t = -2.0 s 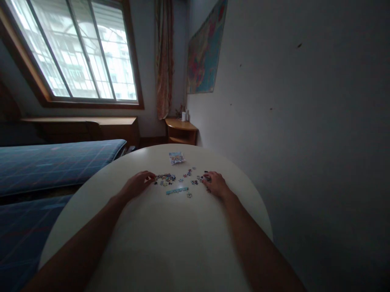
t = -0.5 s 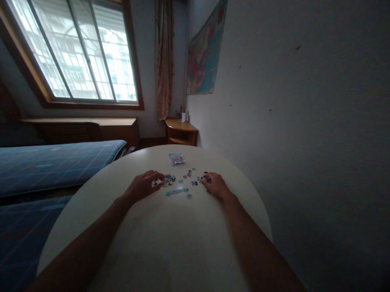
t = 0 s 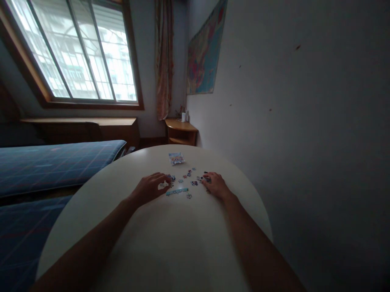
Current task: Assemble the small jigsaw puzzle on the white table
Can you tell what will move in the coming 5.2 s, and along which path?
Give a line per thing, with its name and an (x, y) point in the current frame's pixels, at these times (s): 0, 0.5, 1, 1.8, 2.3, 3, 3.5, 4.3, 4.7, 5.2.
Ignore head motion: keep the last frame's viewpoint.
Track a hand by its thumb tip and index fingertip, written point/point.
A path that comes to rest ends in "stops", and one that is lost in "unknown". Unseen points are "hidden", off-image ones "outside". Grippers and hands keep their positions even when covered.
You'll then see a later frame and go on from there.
left hand: (169, 185)/(170, 183) (182, 198)/(183, 199) (183, 198)/(183, 200) (181, 200)/(184, 201) (183, 200)/(185, 201) (182, 205)/(186, 205) (163, 182)/(165, 181) (161, 183)/(163, 183) (162, 179)/(163, 180) (174, 195)/(176, 197)

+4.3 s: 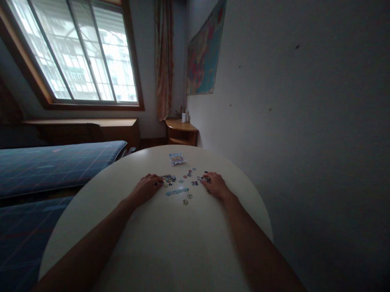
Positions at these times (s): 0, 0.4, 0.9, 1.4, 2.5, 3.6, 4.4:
left hand: (161, 184)/(163, 183) (162, 179)/(164, 180) (174, 195)/(176, 197) (171, 196)/(175, 191) (170, 196)/(174, 193) (167, 186)/(170, 185) (171, 190)/(175, 188)
right hand: (202, 181)/(203, 176) (202, 181)/(203, 176) (202, 181)/(203, 176) (192, 184)/(192, 184) (179, 195)/(178, 193) (186, 184)/(184, 180) (182, 183)/(180, 181)

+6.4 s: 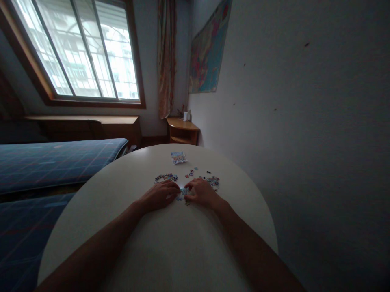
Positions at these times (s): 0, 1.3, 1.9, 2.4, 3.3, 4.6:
light blue puzzle piece: (196, 169) (196, 169) (195, 168) (195, 168) (195, 171) (181, 181)
left hand: (176, 194)/(182, 195) (169, 185)/(175, 179) (165, 182)/(166, 174) (170, 188)/(173, 176) (169, 186)/(171, 176) (182, 181)/(181, 184)
right hand: (185, 196)/(185, 189) (199, 182)/(204, 173) (197, 170)/(198, 168) (194, 172)/(195, 170) (196, 175)/(196, 175) (182, 181)/(182, 181)

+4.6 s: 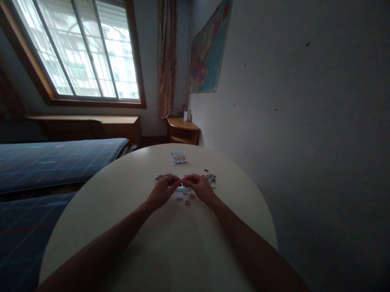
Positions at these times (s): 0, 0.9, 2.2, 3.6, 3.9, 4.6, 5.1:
light blue puzzle piece: (182, 182) (179, 192) (177, 196) (175, 199) stops
left hand: (182, 182)/(181, 185) (176, 189)/(177, 192) (173, 193)/(176, 198) (173, 201)/(171, 203) (172, 204)/(174, 206) (170, 186)/(174, 181) (167, 180)/(169, 177)
right hand: (182, 182)/(182, 181) (184, 194)/(183, 193) (181, 200)/(179, 199) (181, 200)/(180, 199) (181, 200)/(180, 199) (180, 191)/(179, 191) (176, 176)/(173, 175)

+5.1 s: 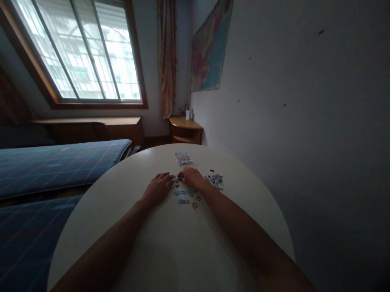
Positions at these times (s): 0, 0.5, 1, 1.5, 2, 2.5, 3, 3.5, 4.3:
light blue puzzle piece: hidden hidden (186, 179) (181, 179) (182, 181) (185, 183) (182, 189) (182, 194) (181, 195)
left hand: (173, 181)/(174, 178) (167, 176)/(170, 175) (175, 186)/(179, 179) (177, 185)/(180, 180) (182, 186)/(182, 187) (186, 185)/(184, 184) (182, 188)/(180, 185) (176, 192)/(178, 189) (177, 195)/(179, 196)
right hand: (181, 177)/(178, 177) (185, 178)/(185, 178) (186, 181)/(186, 181) (185, 181)/(182, 180) (183, 183)/(183, 180) (188, 183)/(185, 182) (186, 192)/(182, 188) (185, 196)/(182, 193) (184, 197)/(181, 194)

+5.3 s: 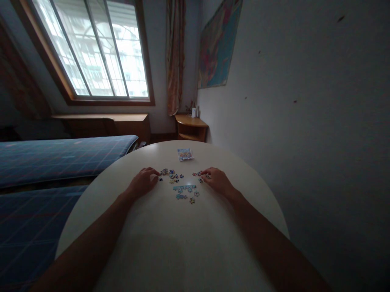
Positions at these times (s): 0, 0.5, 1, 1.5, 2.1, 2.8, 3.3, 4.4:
left hand: (157, 177)/(159, 176) (164, 181)/(169, 180) (162, 178)/(165, 173) (161, 177)/(163, 173) (170, 181)/(173, 173) (172, 186)/(174, 175) stops
right hand: (202, 176)/(200, 175) (203, 178)/(202, 174) (204, 179)/(202, 174) (210, 177)/(208, 173) (217, 174)/(214, 171) (223, 176)/(221, 174) (220, 179)/(219, 175) unknown

